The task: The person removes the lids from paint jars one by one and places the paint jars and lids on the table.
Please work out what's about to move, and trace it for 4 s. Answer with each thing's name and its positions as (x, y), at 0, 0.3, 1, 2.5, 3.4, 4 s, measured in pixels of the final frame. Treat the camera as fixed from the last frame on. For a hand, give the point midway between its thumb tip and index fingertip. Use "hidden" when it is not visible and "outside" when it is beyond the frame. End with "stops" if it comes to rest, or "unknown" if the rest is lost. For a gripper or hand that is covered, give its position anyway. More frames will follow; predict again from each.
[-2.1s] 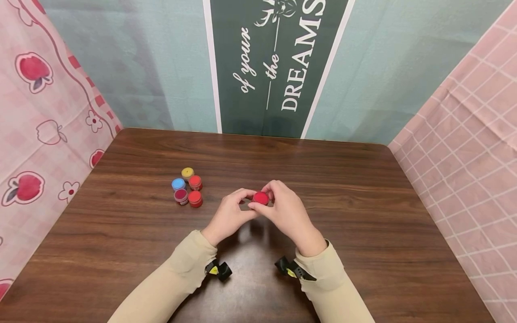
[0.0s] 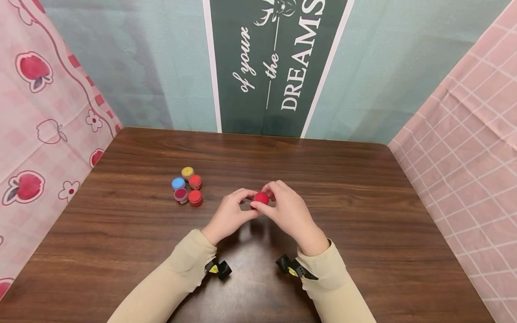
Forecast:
small red paint jar: (260, 202) (258, 206) (259, 205) (260, 187) (257, 190) (257, 190)
red paint jar lid: (262, 197) (260, 200) (261, 199) (326, 190) (336, 197) hidden
left hand: (266, 206) (266, 205) (266, 206) (268, 191) (240, 185) (188, 200)
right hand: (262, 202) (260, 203) (260, 204) (331, 191) (342, 195) (331, 190)

